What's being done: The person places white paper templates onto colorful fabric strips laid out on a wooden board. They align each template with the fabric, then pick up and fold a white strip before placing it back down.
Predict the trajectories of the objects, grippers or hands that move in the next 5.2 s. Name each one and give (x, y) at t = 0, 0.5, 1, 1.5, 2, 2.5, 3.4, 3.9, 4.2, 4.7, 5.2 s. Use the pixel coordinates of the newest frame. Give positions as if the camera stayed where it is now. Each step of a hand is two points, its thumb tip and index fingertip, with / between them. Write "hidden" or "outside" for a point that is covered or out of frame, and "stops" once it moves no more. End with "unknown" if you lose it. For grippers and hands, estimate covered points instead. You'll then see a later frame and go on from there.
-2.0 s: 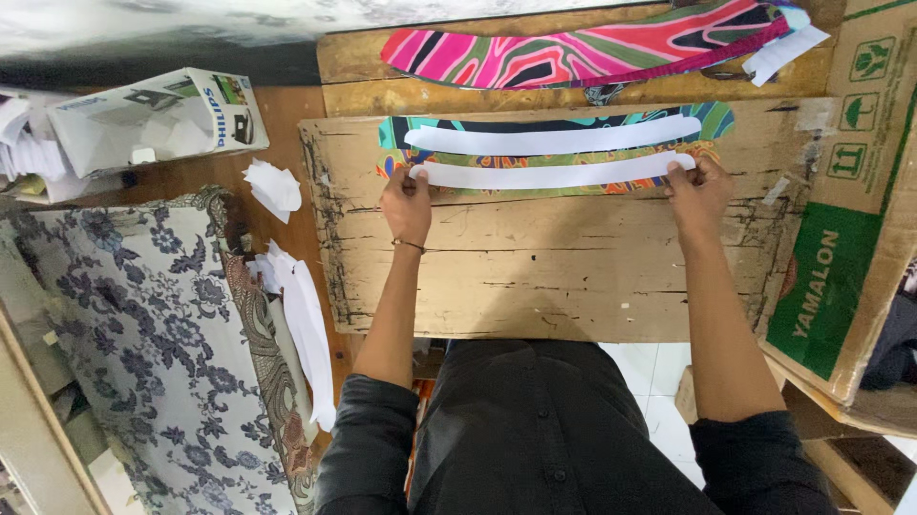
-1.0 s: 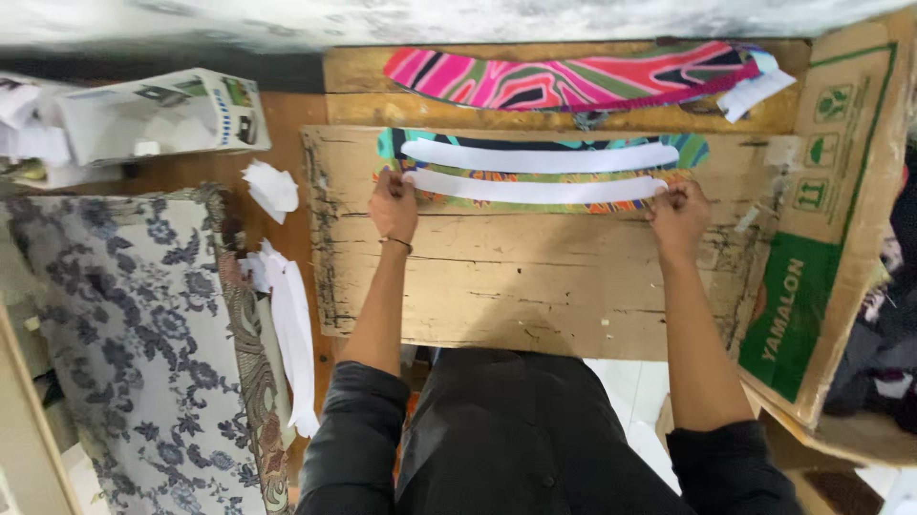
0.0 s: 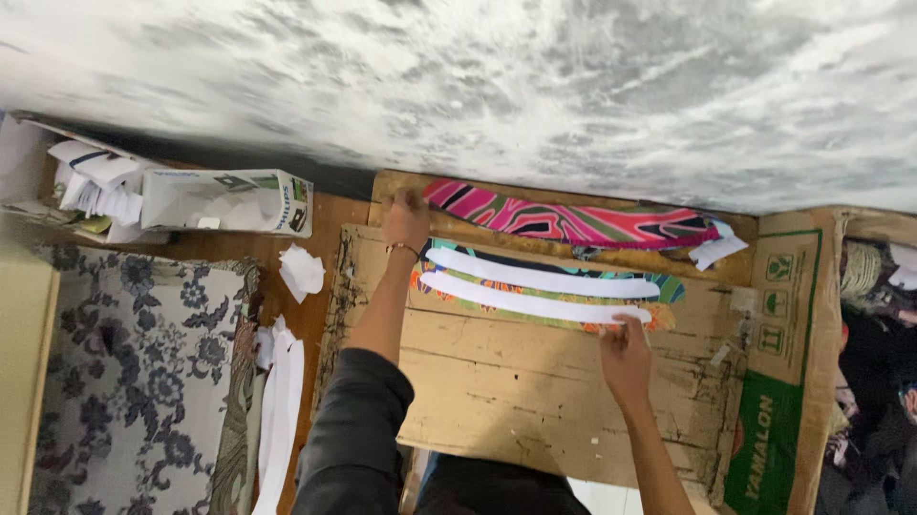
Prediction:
pink swirl-patterned fabric strip: (566, 223) (562, 223) (576, 251) (563, 314) (531, 342) stops
white curved paper strip: hidden hidden hidden hidden hidden hidden (291, 384) (408, 424) (481, 417) (533, 360) (537, 326)
left hand: (422, 198)/(413, 191) (426, 185)/(422, 187) (571, 297)/(580, 284) (418, 320)/(417, 308) (386, 317)/(379, 309) (395, 303)/(387, 297) (279, 414)/(270, 413) (365, 501)/(363, 492) (431, 487)/(425, 485) (448, 357)/(439, 352) (441, 306)/(436, 308)
right hand: (607, 332)/(616, 321) (625, 363)/(634, 360) (622, 271)/(559, 264) (716, 287)/(715, 279) (660, 358)/(661, 355) (662, 345)/(665, 345) (635, 421)/(641, 417) (429, 466)/(415, 449) (526, 417)/(522, 417) (658, 362)/(655, 368) (657, 339)/(658, 343)

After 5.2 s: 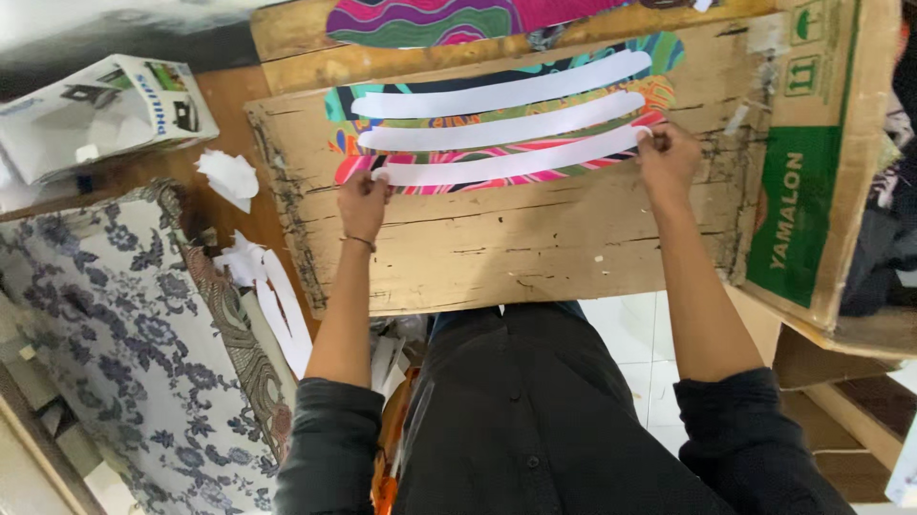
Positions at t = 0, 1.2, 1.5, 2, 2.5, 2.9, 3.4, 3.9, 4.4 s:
white curved paper strip: (513, 164) (503, 169) (509, 168) (497, 178) stops
magenta, purple and green fabric strip: (509, 14) (509, 14) (509, 14) (509, 14) (493, 18) (486, 17) (486, 27) (469, 25) (473, 23)
left hand: (383, 177)/(380, 182) (370, 180)/(355, 185) (347, 161)/(329, 162) (339, 39)/(314, 33) (309, 31)/(300, 28) (303, 24)/(301, 33) (327, 68)/(322, 64) (319, 85)/(309, 70) (326, 90)/(311, 76)
right hand: (640, 134)/(642, 140) (637, 142)/(648, 142) (635, 139)/(651, 133) (584, 132)/(595, 117) (509, 116)/(515, 97) (441, 118)/(443, 96) (343, 63)/(349, 61) (357, 64)/(348, 69) (356, 70)/(352, 75)

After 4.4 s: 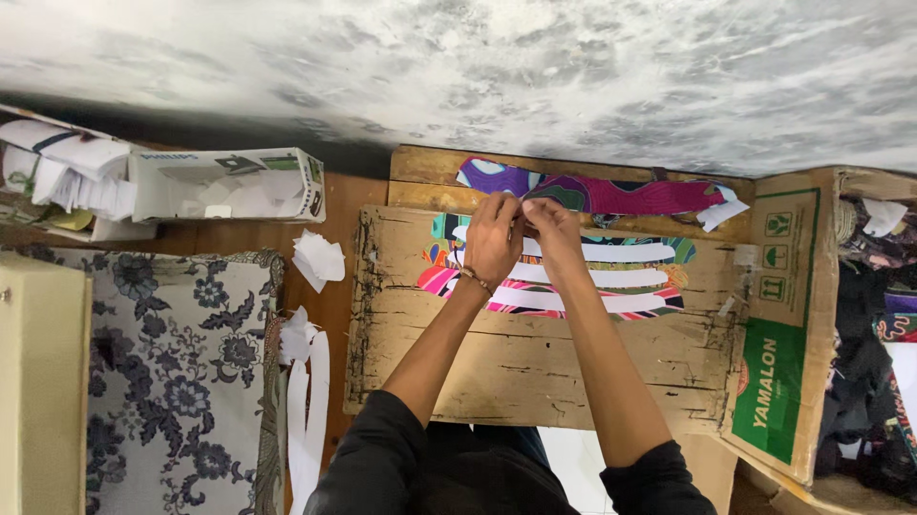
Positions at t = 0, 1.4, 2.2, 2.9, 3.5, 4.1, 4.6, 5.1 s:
magenta, purple and green fabric strip: (609, 196) (676, 203) outside (891, 403) (541, 378) (545, 301) (538, 290) (538, 287)
left hand: (520, 218)/(518, 207) (466, 156)/(460, 144) outside outside (401, 330)/(408, 328) (424, 284)/(418, 281) (411, 269)/(406, 268) (409, 267)/(402, 267)
right hand: (529, 206)/(522, 209) (742, 201)/(740, 193) outside (743, 405)/(727, 380) (666, 405)/(667, 403) (660, 304)/(661, 303) (663, 292)/(663, 293) (662, 287)/(662, 288)

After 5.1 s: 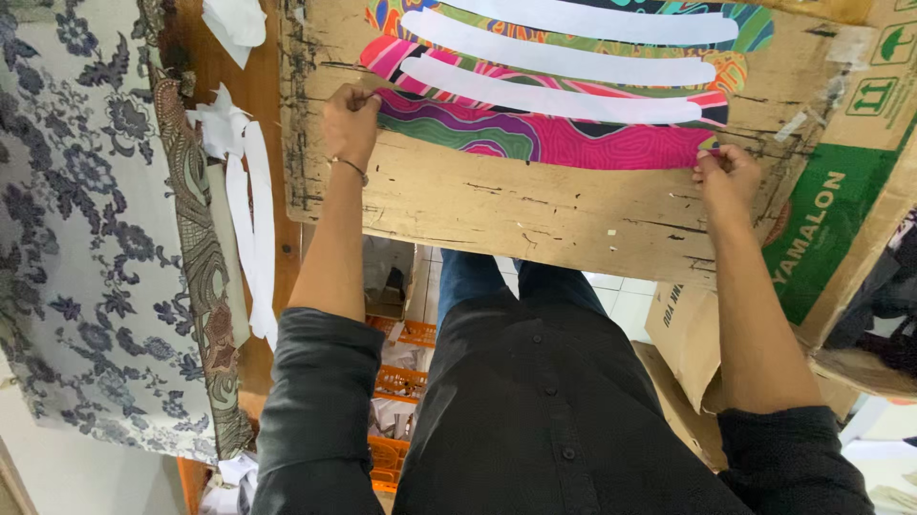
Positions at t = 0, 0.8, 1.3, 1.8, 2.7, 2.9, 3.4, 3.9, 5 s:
white curved paper strip: (556, 60) (556, 60) (556, 60) (556, 60) (556, 60) (556, 60) (556, 60) (556, 60) (550, 84)
left hand: (377, 100)/(369, 99) (476, 119)/(446, 75) (472, 116)/(441, 72) (428, 72)/(405, 58) (409, 59)/(402, 62) (410, 59)/(403, 61) (413, 56)/(405, 58) (433, 49)/(401, 12) (422, 37)/(403, 24)
right hand: (699, 155)/(699, 156) (659, 148)/(704, 113) (660, 150)/(698, 111) (663, 147)/(703, 107) (664, 147)/(701, 107) (663, 146)/(702, 106) (666, 146)/(707, 104) stops

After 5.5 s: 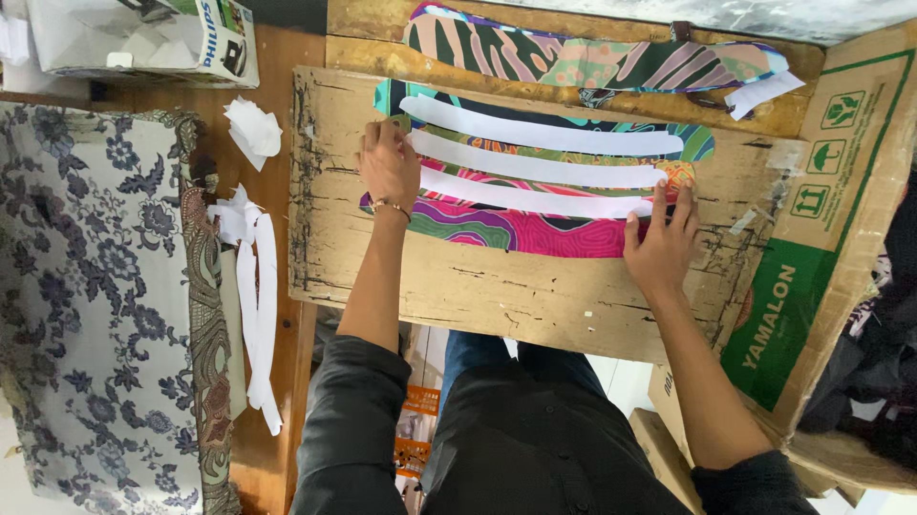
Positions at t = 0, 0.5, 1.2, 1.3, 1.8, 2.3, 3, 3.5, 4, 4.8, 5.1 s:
left hand: (402, 140)/(400, 135) (413, 144)/(390, 129) (421, 144)/(366, 127) (422, 142)/(363, 127) (460, 169)/(434, 133) (463, 172)/(438, 134) (463, 172)/(430, 135) (461, 171)/(424, 135) (463, 173)/(424, 139) (470, 148)/(439, 112) (469, 153)/(439, 112)
right hand: (633, 216)/(663, 181) (635, 216)/(665, 180) (637, 215)/(668, 179) (638, 215)/(668, 179) (639, 213)/(668, 178) (639, 213)/(672, 176) (641, 208)/(672, 174) (636, 210)/(659, 174) (640, 215)/(666, 177) (645, 189)/(670, 154) (642, 187)/(668, 151)

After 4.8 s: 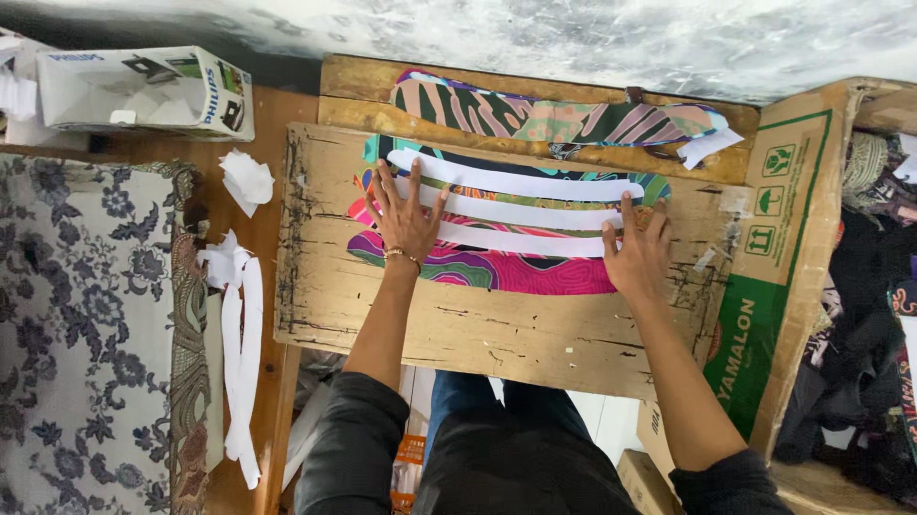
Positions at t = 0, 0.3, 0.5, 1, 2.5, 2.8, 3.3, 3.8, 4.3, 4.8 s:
magenta, purple and green fabric strip: (496, 272) (496, 272) (496, 272) (496, 272) (493, 269) (497, 269) (506, 252) stops
left hand: (444, 192)/(415, 159) (443, 196)/(415, 160) (440, 197)/(411, 161) (407, 223)/(366, 194) (356, 243)/(341, 241) (358, 242)/(340, 238) (275, 339)/(258, 339) (276, 343)/(261, 341) (267, 348)/(255, 342) (264, 350)/(255, 344)
right hand: (605, 227)/(625, 195) (603, 225)/(623, 193) (601, 227)/(623, 194) (608, 249)/(643, 212) (593, 318)/(624, 286) (597, 317)/(628, 286) (605, 341)/(639, 308) (571, 327)/(611, 303) (545, 320)/(579, 289) (521, 303)/(550, 269)

